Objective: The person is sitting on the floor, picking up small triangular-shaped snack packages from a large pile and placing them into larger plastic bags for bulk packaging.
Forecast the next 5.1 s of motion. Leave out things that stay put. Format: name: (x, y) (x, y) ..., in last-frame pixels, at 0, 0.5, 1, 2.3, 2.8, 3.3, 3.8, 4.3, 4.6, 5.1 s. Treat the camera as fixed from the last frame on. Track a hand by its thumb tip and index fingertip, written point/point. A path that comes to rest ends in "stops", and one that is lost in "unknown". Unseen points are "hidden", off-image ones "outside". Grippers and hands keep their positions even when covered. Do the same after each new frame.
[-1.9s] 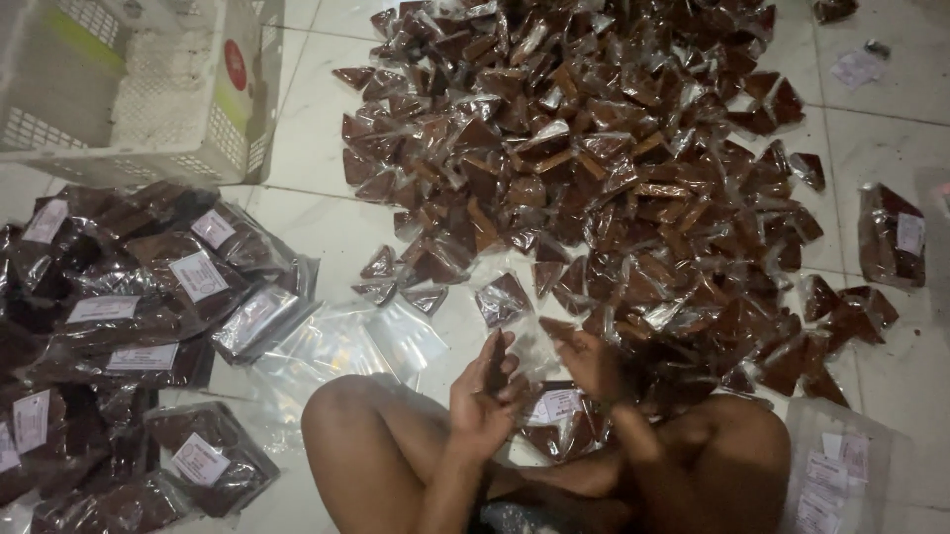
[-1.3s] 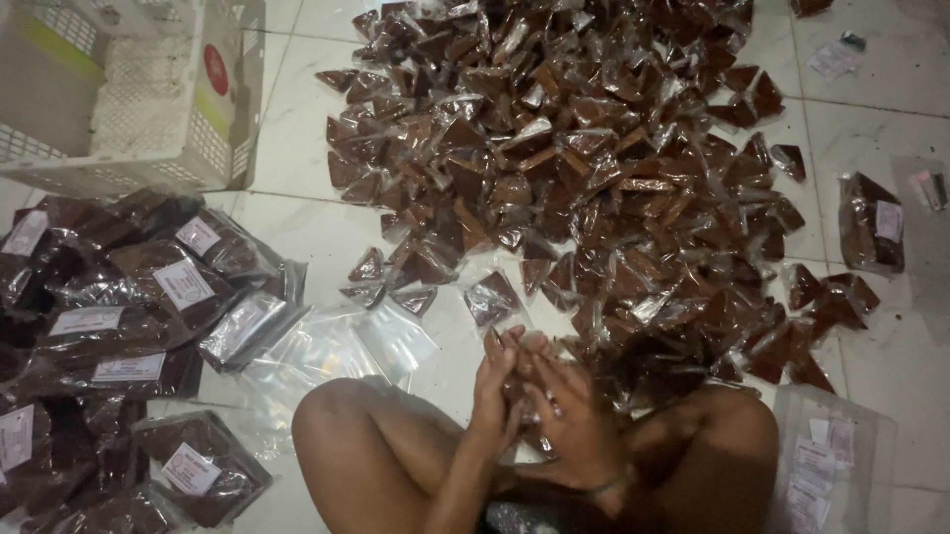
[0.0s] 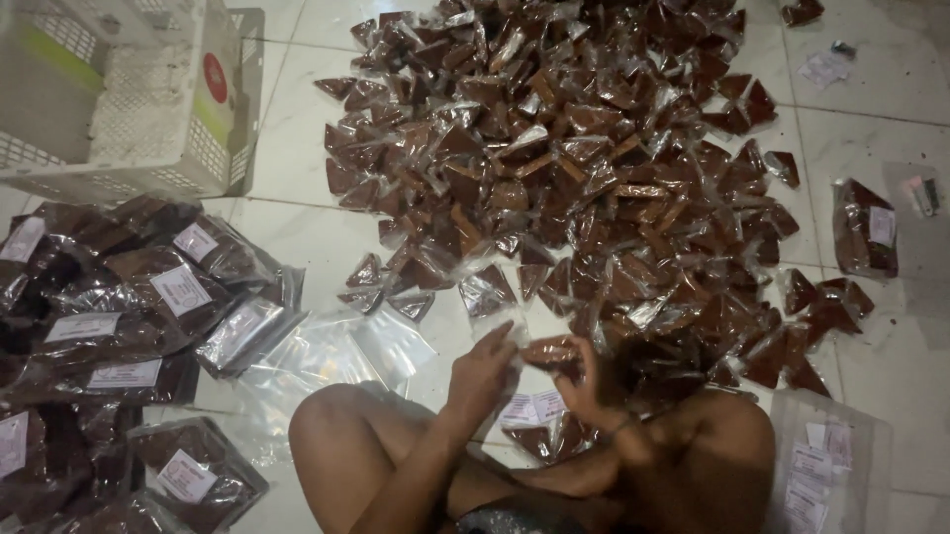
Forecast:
clear plastic bag: (491, 303) (499, 307) (505, 312) (579, 361) (584, 400) (581, 386) (588, 406) (576, 366) (505, 304) (512, 300)
left hand: (506, 366)/(508, 342) (535, 369)/(538, 330) (534, 397)/(547, 384) (531, 374)/(550, 302) (544, 402)/(572, 348) (561, 389)/(552, 327) (555, 387)/(560, 392) (531, 344)/(537, 342) (456, 314)/(462, 301) (498, 315)/(504, 291)
right hand: (556, 373)/(562, 340) (530, 367)/(535, 338) (524, 339)/(536, 335) (555, 404)/(553, 345) (569, 441)/(574, 400) (591, 406)/(597, 390) (574, 430)/(568, 417) (576, 378)/(560, 369) (525, 344)/(520, 312) (548, 368)/(574, 371)

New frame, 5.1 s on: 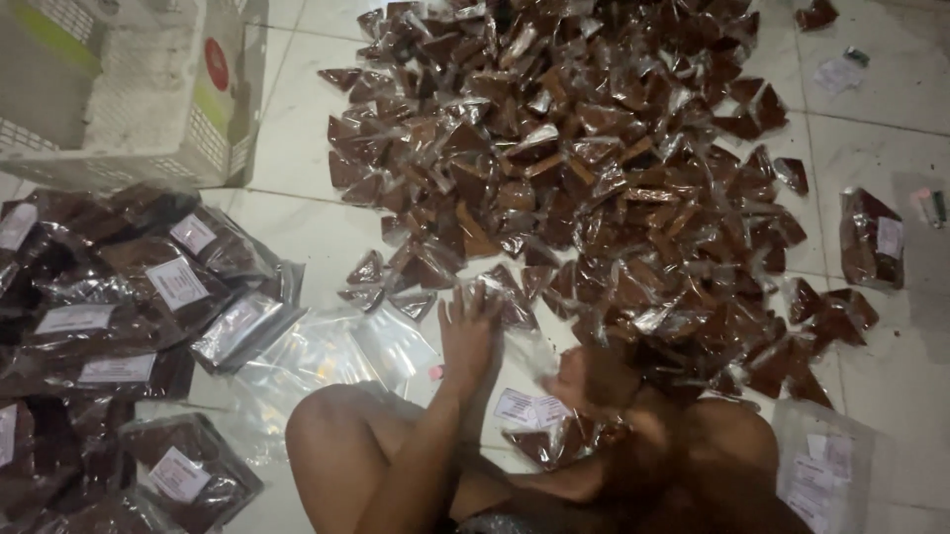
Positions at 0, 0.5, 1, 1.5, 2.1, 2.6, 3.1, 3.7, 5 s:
clear plastic bag: (508, 309) (485, 301) (485, 301) (485, 301) (485, 301) (485, 305) (492, 307) (489, 311) (478, 317)
triangular brown snack packet: hidden (518, 344) (478, 346) (513, 375) (540, 308) (550, 344) (519, 378) (532, 392) hidden
triangular brown snack packet: (536, 279) (536, 279) (530, 279) (536, 363) (548, 304) (557, 344) (526, 380) hidden hidden
left hand: (493, 323)/(500, 299) (541, 369)/(523, 323) (428, 328)/(501, 323) (489, 345)/(529, 375) (521, 378)/(495, 346) (510, 385)/(503, 366) (510, 393)/(484, 364) (517, 379)/(513, 374) (517, 386)/(514, 377)
right hand: (543, 377)/(569, 380) (538, 338)/(542, 342) (510, 286)/(530, 282) (538, 389)/(524, 330) (535, 328)/(535, 306) (536, 353)/(532, 336) (523, 391)/(528, 371) (526, 396)/(523, 379) (511, 377)/(514, 345)

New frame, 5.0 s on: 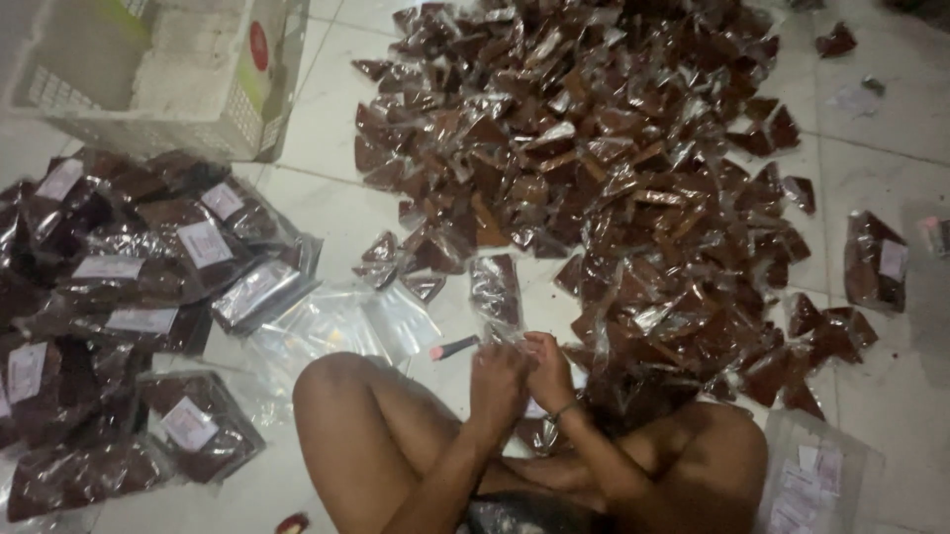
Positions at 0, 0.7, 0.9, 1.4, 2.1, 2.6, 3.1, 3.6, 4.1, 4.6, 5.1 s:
clear plastic bag: (497, 298) (498, 296) (508, 310) (502, 309) (510, 303) (510, 303) (509, 312) (514, 326) (516, 342) stops
white paper label: (540, 394) (540, 394) (540, 394) (540, 394) (554, 376) (544, 385) (520, 363) (520, 329) (517, 339) (519, 340) (513, 347)
left hand: (528, 369)/(526, 360) (521, 371)/(518, 347) (538, 382)/(532, 374) (513, 364)/(508, 354) (524, 378)/(517, 367) (533, 385)/(526, 383) (535, 399)/(529, 404) (560, 410)/(558, 413) (567, 423)/(564, 428) (498, 339)/(481, 314) (489, 333)/(479, 316)
right hand: (522, 363)/(527, 333) (524, 353)/(526, 326) (532, 348)/(530, 323) (535, 371)/(532, 341) (561, 384)/(564, 377) (553, 396)/(554, 398) (533, 383)/(533, 389) (524, 351)/(542, 348) (551, 353)/(540, 357) (520, 367)/(535, 360) (523, 376)/(535, 363)

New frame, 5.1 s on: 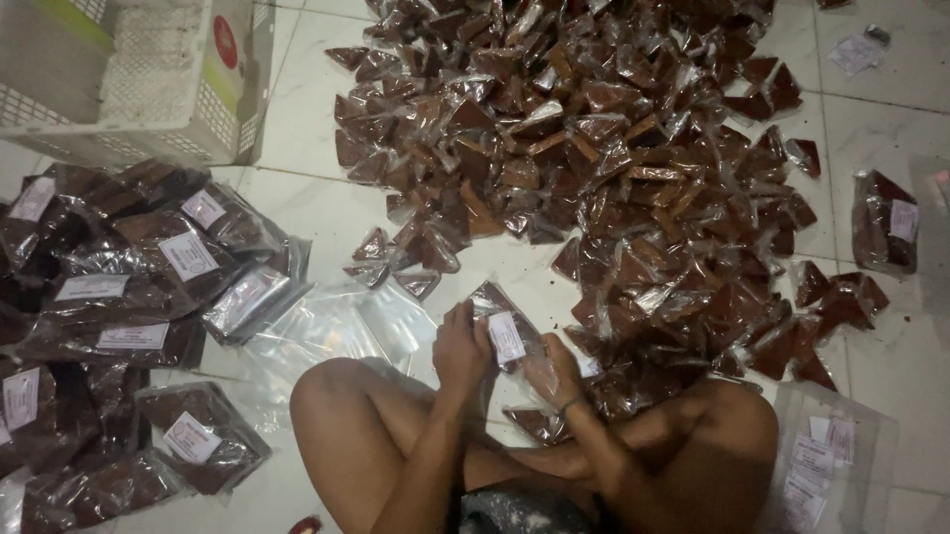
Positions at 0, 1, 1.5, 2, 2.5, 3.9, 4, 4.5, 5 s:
clear plastic bag: (506, 329) (504, 310) (497, 290) (495, 280) stops
white paper label: (505, 337) (504, 311) (500, 288) (496, 269) (493, 283) stops
triangular brown snack packet: hidden hidden hidden (648, 256) (520, 332) (563, 326) (557, 332) (559, 328) (545, 335)
triangular brown snack packet: hidden hidden hidden hidden (576, 260) (568, 303) (560, 310) (557, 313) (548, 326)
left hand: (482, 322)/(471, 306) (506, 335)/(493, 295) (507, 322)/(513, 281) (502, 311)/(515, 272) (508, 308)/(529, 299) (570, 367)/(562, 314) (574, 360)/(567, 322) (538, 356)/(557, 333) (533, 353)/(539, 312)
right hand: (521, 362)/(532, 348) (534, 352)/(528, 324) (608, 273)/(619, 256) (654, 268)/(676, 228) (551, 280)/(561, 247) (574, 319)/(566, 300) (577, 327)/(560, 303) (583, 327)/(562, 302) (562, 322)/(546, 306)

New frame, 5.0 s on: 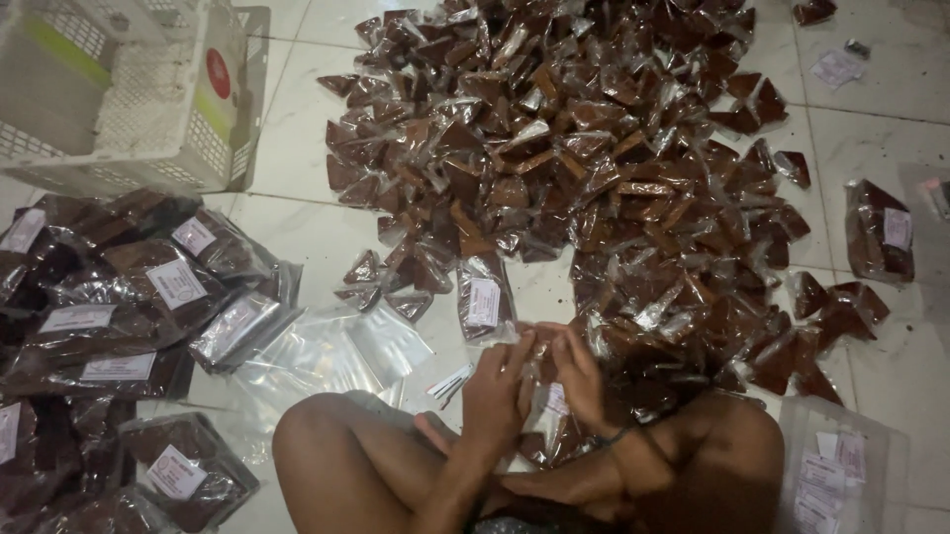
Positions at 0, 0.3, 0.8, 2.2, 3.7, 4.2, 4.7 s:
clear plastic bag: (484, 300) (484, 300) (484, 300) (491, 303) (504, 314) (502, 313) (507, 323)
white paper label: (484, 303) (484, 303) (484, 303) (488, 302) (501, 308) stops
triangular brown snack packet: (540, 353) (541, 327) (495, 374) (547, 287) (531, 358) hidden hidden
triangular brown snack packet: (543, 344) (547, 321) (502, 371) (553, 282) hidden hidden hidden
left hand: (529, 372)/(533, 330) (529, 342)/(534, 356) (489, 374)/(497, 358) (534, 376)/(515, 338) (530, 432)/(559, 370) (525, 393)/(528, 357) (524, 398)/(489, 353)
right hand: (558, 339)/(541, 323) (573, 319)/(542, 311) (502, 380)/(497, 372) (545, 318)/(546, 292) (547, 383)/(549, 369) (533, 373)/(536, 334) (527, 374)/(534, 337)

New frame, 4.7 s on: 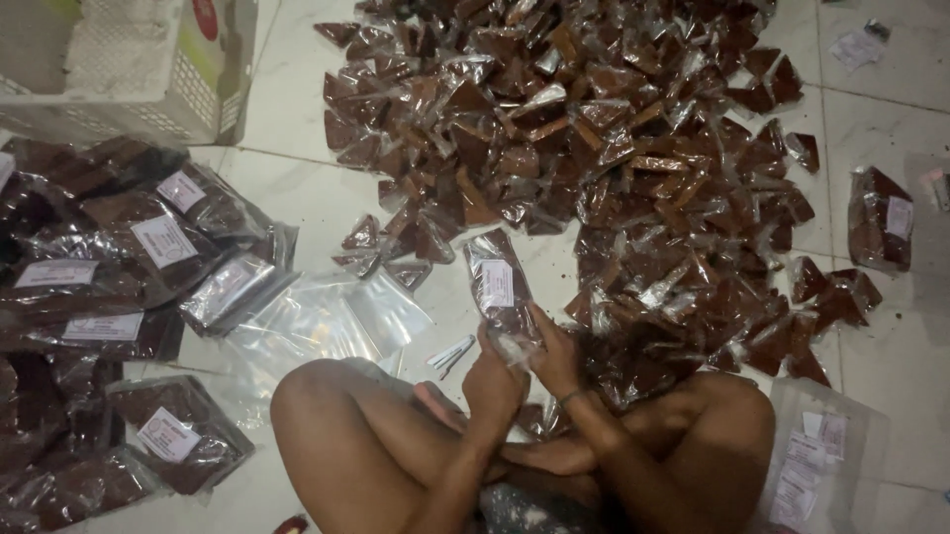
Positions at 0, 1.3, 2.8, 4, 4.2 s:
clear plastic bag: (502, 292) (560, 372) (549, 388) (549, 373) (549, 355)
left hand: (516, 367)/(484, 321) (539, 351)/(538, 361) (537, 380)/(544, 384) (530, 349)/(539, 353) (535, 332)/(546, 338)
right hand: (519, 344)/(529, 307) (546, 398)/(553, 383) (583, 386)/(592, 407) (551, 348)/(569, 342) (554, 335)/(563, 323)

